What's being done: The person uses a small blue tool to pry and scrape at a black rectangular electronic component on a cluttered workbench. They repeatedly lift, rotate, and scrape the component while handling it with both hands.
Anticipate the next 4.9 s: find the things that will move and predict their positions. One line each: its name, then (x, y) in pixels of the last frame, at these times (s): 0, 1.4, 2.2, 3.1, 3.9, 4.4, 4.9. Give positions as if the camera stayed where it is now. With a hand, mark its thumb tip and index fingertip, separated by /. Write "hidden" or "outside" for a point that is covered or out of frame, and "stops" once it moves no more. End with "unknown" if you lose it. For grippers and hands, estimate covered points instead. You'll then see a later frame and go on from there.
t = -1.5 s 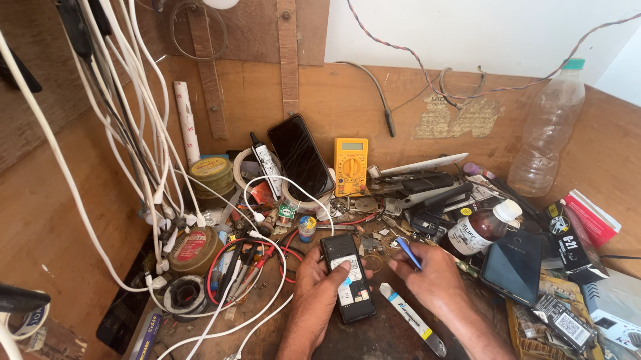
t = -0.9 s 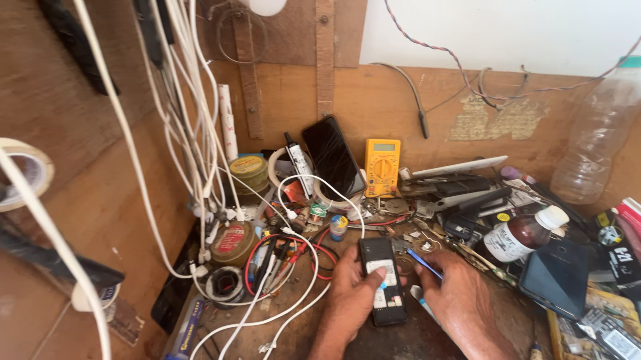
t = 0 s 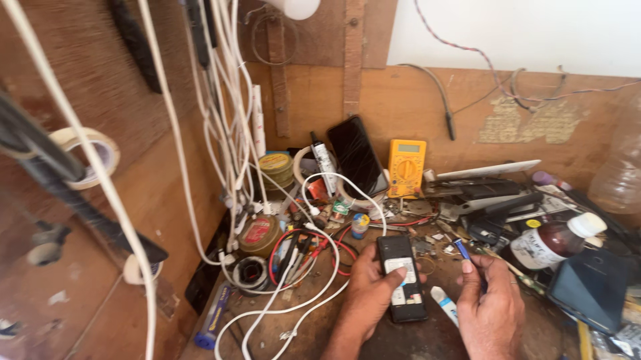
small blue screwdriver: (470, 263) (474, 258) (462, 253) (455, 266) (440, 247) (470, 239) (464, 240)
left hand: (404, 271)/(398, 244) (408, 274)/(384, 231) (404, 263)/(405, 247) (429, 299)/(420, 298) unknown
right hand: (467, 264)/(473, 262) (470, 264)/(481, 253) (461, 263)/(471, 247) (460, 271)/(463, 255) (440, 244)/(439, 234) (467, 240)/(494, 213) (463, 251)/(468, 242)

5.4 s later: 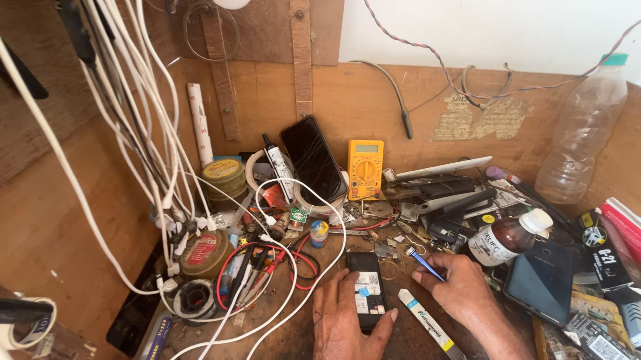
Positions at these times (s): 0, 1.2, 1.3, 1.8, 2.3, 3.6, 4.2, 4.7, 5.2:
black phone with exposed back and white label: (368, 290) (370, 281) (372, 278) (348, 256) (363, 284) (365, 285) (363, 284) (364, 282) (370, 281)
small blue screwdriver: (427, 266) (425, 260) (428, 259) (435, 254) (408, 258) (381, 255) (380, 255) (387, 246) (417, 219)
left hand: (389, 316)/(352, 271) (384, 309)/(332, 271) (382, 305)/(344, 278) (335, 258)/(335, 258) (355, 273)/(357, 266) (357, 277)/(360, 269) (358, 276)/(360, 269) (357, 274)/(359, 269) (358, 267)/(357, 265)
right hand: (414, 275)/(423, 270) (414, 263)/(409, 258) (416, 264)/(410, 260) (425, 261)/(417, 271) (389, 260)/(390, 259) (366, 262)/(368, 260) (366, 267)/(367, 258) (374, 255)/(372, 245) (411, 216)/(408, 212)

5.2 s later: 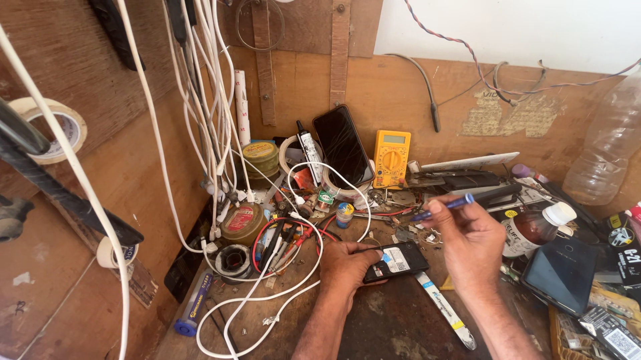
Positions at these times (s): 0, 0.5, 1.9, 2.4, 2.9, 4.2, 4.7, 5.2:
small blue screwdriver: (442, 208) (423, 225) (416, 230) (415, 231) (413, 232) (397, 223) stops
right hand: (436, 206)/(433, 202) (424, 223)/(440, 200) (416, 228)/(430, 203) (415, 230)/(429, 205) (413, 231)/(427, 207) (388, 225)/(399, 212) stops

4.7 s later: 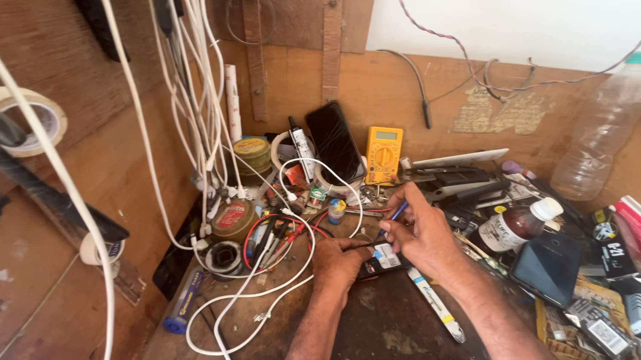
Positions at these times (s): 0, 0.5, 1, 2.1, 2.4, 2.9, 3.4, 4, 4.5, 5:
black phone with exposed back and white label: (380, 260) (379, 259) (380, 260) (381, 261) (378, 260) (378, 256) (363, 237) (355, 251) stops
small blue screwdriver: (392, 220) (393, 221) (391, 219) (390, 221) (392, 221) (458, 253) (471, 258) (453, 243) (423, 226) (426, 215)
left hand: (371, 250)/(369, 247) (372, 250)/(369, 246) (371, 251)/(370, 247) (369, 251)/(368, 246) (368, 251)/(366, 246) (368, 249)/(364, 243) (359, 234)/(359, 233) (357, 249)/(353, 235) (356, 247)/(348, 233) (358, 247)/(348, 229)
right hand: (382, 224)/(392, 209) (380, 224)/(393, 210) (380, 223)/(388, 208) (377, 221)/(393, 210) (380, 220)/(398, 213) (446, 242)/(465, 234) (470, 253)/(487, 236) (441, 239)/(445, 235) (409, 228)/(417, 217) (408, 224)/(419, 221)

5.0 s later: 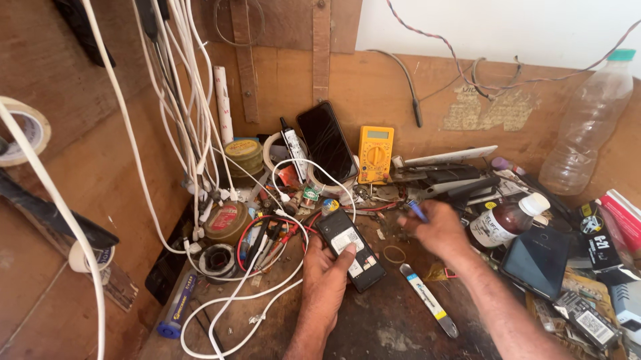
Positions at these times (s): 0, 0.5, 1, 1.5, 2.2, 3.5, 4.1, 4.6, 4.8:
small blue screwdriver: (419, 212) (441, 226) (414, 224) (432, 223) (431, 222) (417, 220) (401, 215) (401, 206) (405, 202)
right hand: (401, 222)/(412, 219) (425, 241)/(432, 238) (413, 235)/(404, 222) (429, 235)/(429, 221) (430, 235)/(418, 226) (416, 230)/(413, 212) (406, 228)/(396, 208) (404, 219)/(398, 207) (402, 212)/(391, 208)

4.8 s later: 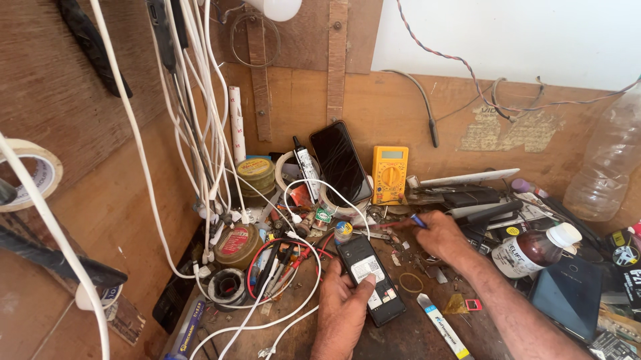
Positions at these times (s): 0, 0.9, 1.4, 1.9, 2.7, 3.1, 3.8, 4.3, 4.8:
black phone with exposed back and white label: (371, 280) (370, 280) (370, 280) (370, 280) (369, 278) (369, 278) (368, 278) (361, 273) (356, 270)
small blue screwdriver: (420, 222) (417, 230) (431, 226) (429, 230) (423, 237) (409, 235) (440, 236) (417, 268) (439, 288)
left hand: (372, 277)/(361, 253) (372, 277)/(362, 257) (372, 277)/(363, 256) (371, 278)/(362, 257) (371, 276)/(362, 257) (371, 276)/(362, 258) (370, 275)/(361, 254) (363, 270)/(350, 251) (357, 270)/(345, 250)
right hand: (417, 232)/(404, 228) (417, 240)/(411, 227) (431, 238)/(417, 232) (430, 242)/(422, 231) (412, 247)/(415, 239) (402, 243)/(405, 231) (427, 238)/(435, 244) (404, 270)/(415, 278) (421, 305)/(434, 297)

